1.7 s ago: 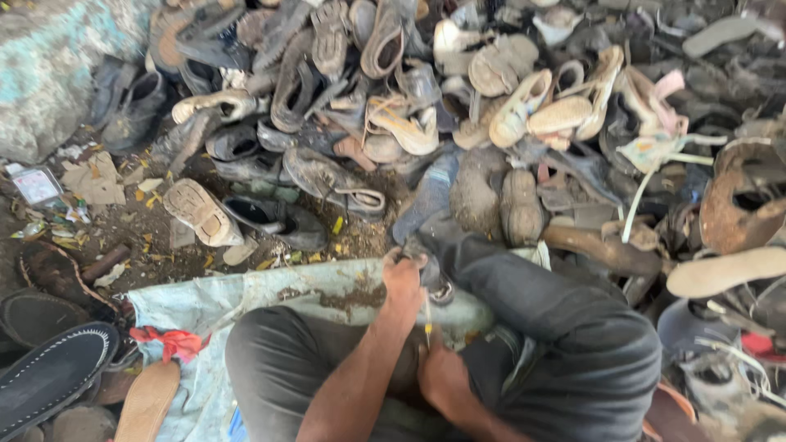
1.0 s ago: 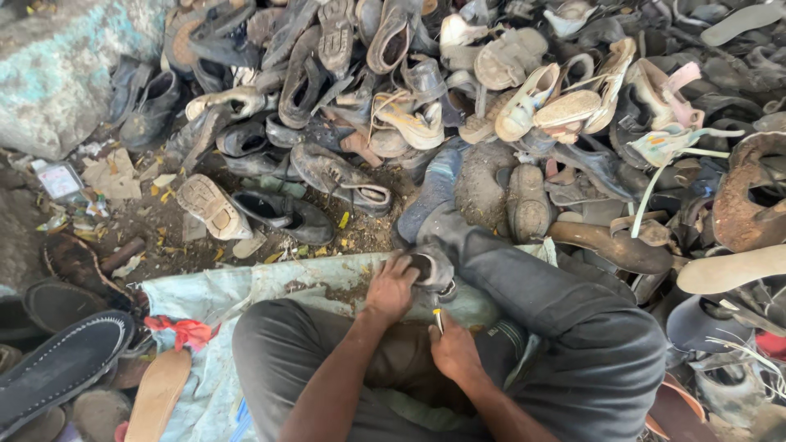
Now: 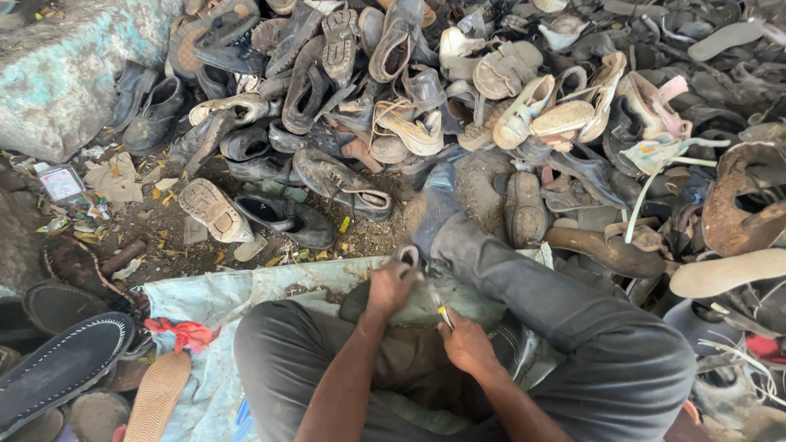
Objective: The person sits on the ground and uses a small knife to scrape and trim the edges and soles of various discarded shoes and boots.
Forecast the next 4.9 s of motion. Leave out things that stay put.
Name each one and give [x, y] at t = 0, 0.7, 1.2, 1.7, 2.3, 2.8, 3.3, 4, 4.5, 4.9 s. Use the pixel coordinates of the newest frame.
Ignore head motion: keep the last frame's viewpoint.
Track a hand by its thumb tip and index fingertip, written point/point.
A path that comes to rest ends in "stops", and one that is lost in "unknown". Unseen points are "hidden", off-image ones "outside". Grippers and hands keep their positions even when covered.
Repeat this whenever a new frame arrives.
small knife with yellow handle: [441, 308] [431, 307] [425, 312] [412, 309] [409, 331] [417, 321] [421, 300] [414, 324] [415, 344] [421, 345]
left hand: [420, 272]/[411, 272] [409, 274]/[405, 273] [408, 275]/[405, 271] [399, 270]/[398, 268] [390, 264]/[389, 267] [386, 303]/[385, 282] [406, 290]/[399, 286] [402, 290]/[400, 291] [406, 280]/[400, 287] [407, 276]/[406, 287]
right hand: [441, 325]/[445, 316] [430, 320]/[435, 310] [424, 322]/[427, 311] [414, 327]/[419, 312] [412, 350]/[416, 323] [418, 335]/[419, 317] [423, 316]/[420, 296] [417, 338]/[414, 321] [419, 363]/[422, 351] [418, 365]/[423, 356]

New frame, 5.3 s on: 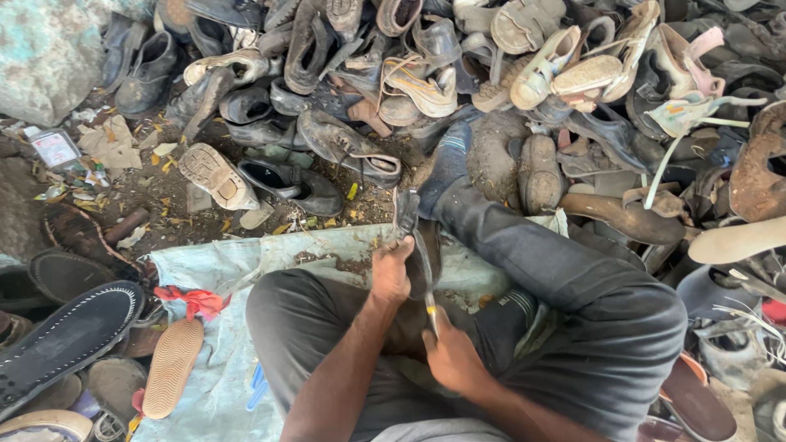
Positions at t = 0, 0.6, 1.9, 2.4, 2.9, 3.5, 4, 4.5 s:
small knife with yellow handle: [431, 309] [435, 329] [430, 269] [421, 273] [424, 284] [464, 322] [444, 280] [422, 269]
grey shoe with pale lining: [411, 231] [416, 241] [392, 245] [399, 247] [390, 246] [385, 259] [385, 238] [386, 236]
left hand: [410, 239]/[410, 244] [404, 237]/[411, 239] [393, 263]/[371, 258] [397, 264]/[379, 263] [393, 268]/[374, 272] [395, 294]/[383, 291] [397, 256]/[375, 252] [392, 260]/[374, 247]
right hand: [427, 331]/[437, 310] [427, 355]/[426, 333] [437, 290]/[435, 269] [428, 289]/[425, 271] [435, 299]/[429, 283] [471, 334]/[454, 313] [455, 298]/[452, 289] [436, 291]/[430, 271]

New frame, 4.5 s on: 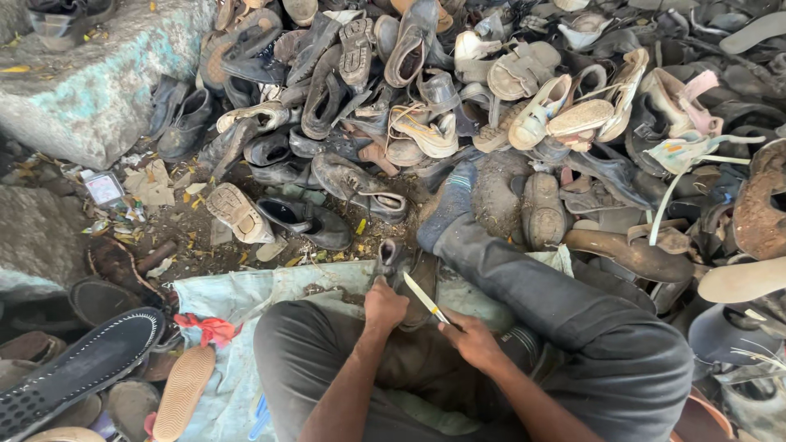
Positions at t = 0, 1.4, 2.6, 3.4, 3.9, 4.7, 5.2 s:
small knife with yellow handle: [429, 303] [447, 299] [439, 304] [453, 284] [454, 294] [439, 292] [435, 288]
grey shoe with pale lining: [395, 270] [414, 263] hidden hidden hidden hidden hidden
black leather shoe: [306, 222] [306, 222] [306, 222] [386, 275] [404, 265] stops
left hand: [401, 295]/[384, 281] [442, 271]/[429, 264] [289, 247]/[281, 237] [388, 294]/[382, 283] [413, 274]/[406, 264] [410, 273]/[400, 272] [411, 275]/[399, 275]
right hand: [442, 327]/[437, 306] [457, 321]/[456, 310] [445, 325]/[444, 310] [458, 307]/[460, 289] [460, 315]/[463, 295] [448, 314]/[448, 292] [443, 311]/[443, 286]

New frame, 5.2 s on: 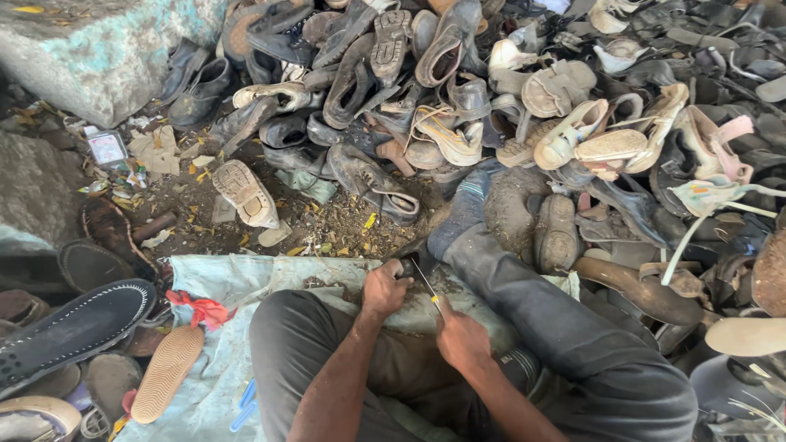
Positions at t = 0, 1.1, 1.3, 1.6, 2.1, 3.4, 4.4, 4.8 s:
small knife with yellow handle: [434, 296] [420, 303] [418, 305] [412, 313] [415, 312] [411, 351] [429, 315] [430, 343]
left hand: [410, 279]/[398, 278] [407, 276]/[396, 275] [405, 274]/[395, 275] [401, 269]/[389, 273] [403, 270]/[390, 274] [410, 297]/[394, 289] [416, 281]/[407, 288] [418, 281]/[409, 294]
right hand: [439, 320]/[442, 295] [424, 319]/[417, 317] [419, 319]/[417, 315] [415, 334]/[415, 326] [416, 334]/[416, 323] [412, 369]/[412, 350] [430, 331]/[430, 315] [428, 359]/[430, 344]

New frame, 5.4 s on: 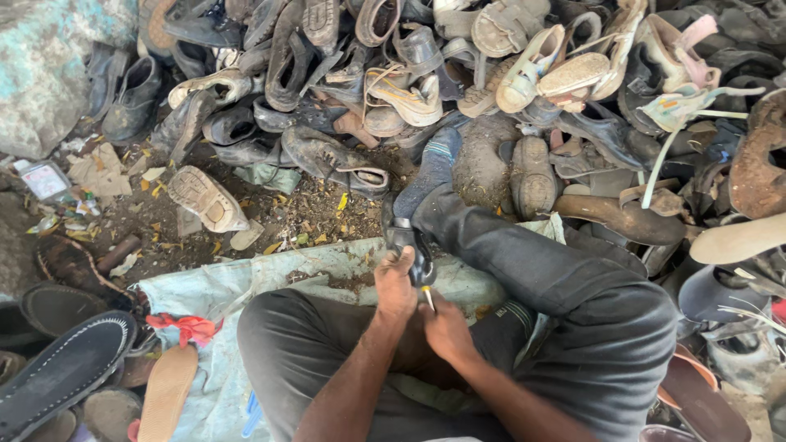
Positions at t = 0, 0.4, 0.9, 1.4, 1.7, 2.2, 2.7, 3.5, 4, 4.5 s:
small knife with yellow handle: [426, 291] [417, 313] [410, 290] [400, 292] [416, 304] [435, 303] [453, 282] [423, 262] [414, 285] [415, 292]
black leather shoe: [408, 249] [405, 249] [406, 251] [404, 248] [410, 248] [392, 235] [365, 250] [363, 251] [361, 244] [361, 240]
left hand: [406, 249]/[405, 256] [389, 243]/[393, 243] [387, 245]/[390, 245] [400, 249]/[399, 243] [397, 272]/[408, 265] [411, 262]/[410, 259] [415, 235]/[402, 235] [406, 234]/[397, 233] [390, 227]/[388, 228] [374, 221]/[372, 226]
right hand: [425, 313]/[427, 298] [415, 336]/[418, 317] [404, 305]/[399, 299] [392, 302]/[390, 298] [415, 324]/[413, 325] [437, 318]/[440, 314] [457, 301]/[457, 286] [425, 281]/[425, 274] [418, 296]/[415, 282] [421, 310]/[419, 294]

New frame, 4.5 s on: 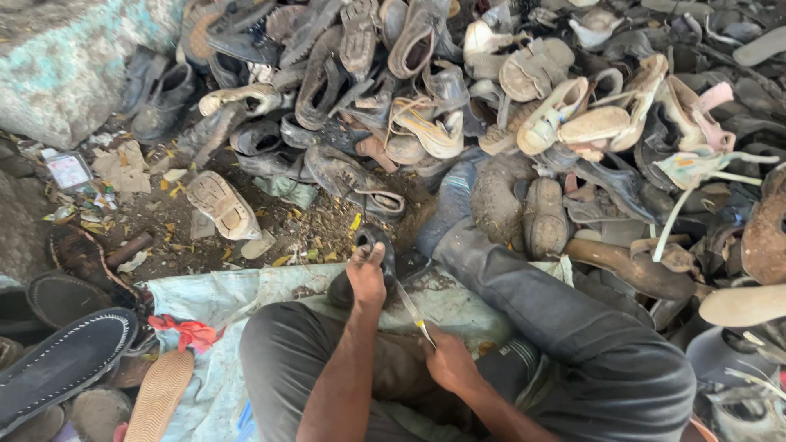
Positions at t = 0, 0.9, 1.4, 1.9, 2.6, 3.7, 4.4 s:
small knife with yellow handle: [416, 319] [417, 330] [429, 304] [420, 289] [416, 328] [413, 335] [389, 358]
black leather shoe: [367, 260] [389, 264] [400, 255] [403, 255] [403, 260] [410, 266] [411, 277]
left hand: [382, 243]/[380, 248] [372, 270]/[366, 264] [402, 288]/[396, 284] [402, 284]/[397, 286] [401, 281]/[397, 283] [409, 278]/[405, 278] [392, 266]/[389, 267]
right hand: [421, 339]/[420, 322] [415, 341]/[415, 324] [426, 316]/[426, 300] [421, 303]/[420, 289] [420, 341]/[421, 336] [418, 350]/[411, 351] [378, 375]/[376, 378]

